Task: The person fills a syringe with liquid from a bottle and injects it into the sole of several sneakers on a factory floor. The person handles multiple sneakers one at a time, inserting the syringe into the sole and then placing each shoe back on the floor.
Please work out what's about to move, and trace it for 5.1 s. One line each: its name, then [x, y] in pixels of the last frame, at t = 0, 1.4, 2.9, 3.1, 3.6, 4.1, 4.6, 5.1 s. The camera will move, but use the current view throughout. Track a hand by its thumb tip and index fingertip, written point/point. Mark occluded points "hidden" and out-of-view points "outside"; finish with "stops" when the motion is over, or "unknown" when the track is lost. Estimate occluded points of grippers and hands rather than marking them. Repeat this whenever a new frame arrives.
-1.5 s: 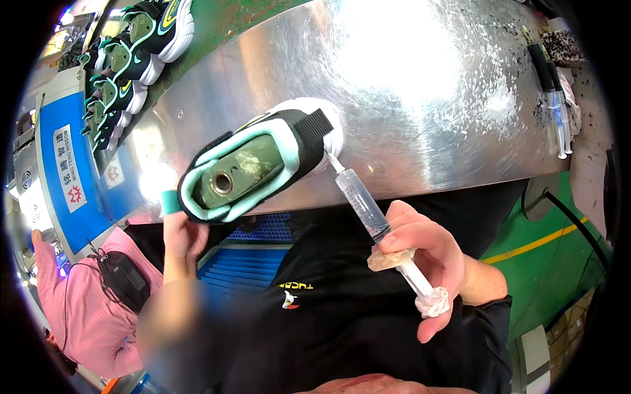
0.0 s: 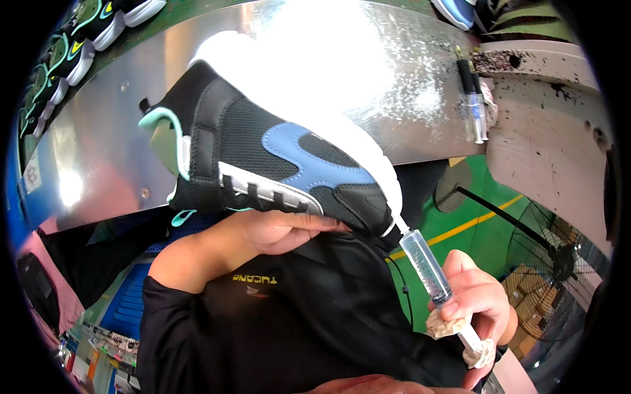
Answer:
clear syringe with padded plunger: [438, 288] [447, 207] [438, 162] [441, 168] [466, 147] [469, 171] [499, 130] [476, 131]
black sneaker with mint trim: [276, 148] [252, 127] hidden hidden hidden outside stops
black sneaker with mint trim: [138, 9] [138, 9] outside outside [194, 27] [203, 72] [142, 77] [169, 108]
left hand: [319, 218]/[352, 204] [285, 218]/[306, 163] outside outside [140, 96]/[103, 54] [204, 5]/[194, 8] [190, 43]/outside [195, 127]/[228, 11]
right hand: [461, 393]/[448, 318] [391, 279]/[443, 222] [432, 221]/[437, 170] [431, 247]/[442, 176] [509, 188]/[478, 148] [499, 246]/[474, 159] [580, 265]/[542, 119] unknown

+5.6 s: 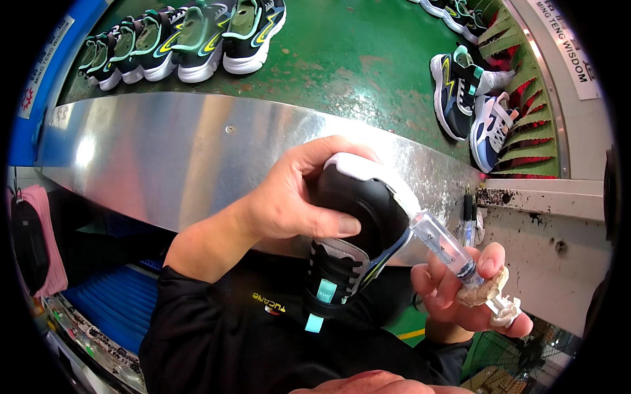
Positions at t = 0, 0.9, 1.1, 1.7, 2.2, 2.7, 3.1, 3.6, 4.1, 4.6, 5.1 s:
clear syringe with padded plunger: [459, 264] [435, 260] [429, 264] [414, 275] [402, 296] [393, 293] [378, 284] [379, 282] [377, 296] [394, 330] [426, 351]
black sneaker with mint trim: [358, 229] [348, 211] [346, 208] [338, 206] [318, 201] [276, 201] [259, 211] [292, 234] [294, 237] [307, 243] [353, 242]
left hand: [353, 234]/[375, 164] [328, 169]/[348, 129] [328, 160]/[349, 130] [309, 134]/[341, 122] [299, 111]/[311, 123] [230, 115]/[252, 121] [191, 210]/[194, 178] [264, 303]/[268, 254] [283, 313]/[294, 265] [301, 312]/[323, 289] [367, 295]/[389, 278]
right hand: [526, 330]/[492, 260] [491, 321]/[457, 259] [483, 324]/[445, 266] [469, 329]/[428, 274] [444, 342]/[420, 299] [437, 347]/[404, 298] [400, 350]/[387, 289] [396, 354]/[386, 289] [398, 365]/[384, 304] [430, 391]/[399, 338] outside/[429, 365]

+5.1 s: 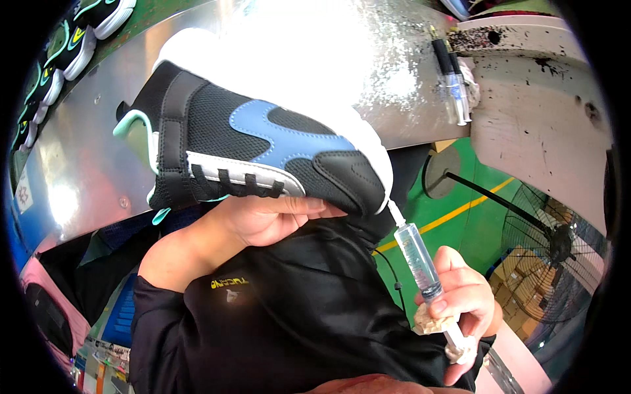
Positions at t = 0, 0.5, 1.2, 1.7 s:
clear syringe with padded plunger: [428, 284] [398, 263] [396, 239] [401, 90]
black sneaker with mint trim: [261, 138] [277, 106] [276, 85] [203, 78]
left hand: [312, 208]/[339, 174] [340, 164]/[365, 137] [358, 151]/[375, 129] [178, 171]/[177, 121]
right hand: [442, 385]/[433, 314] [367, 333]/[384, 278] [351, 309]/[381, 264] [350, 151]/[397, 87]

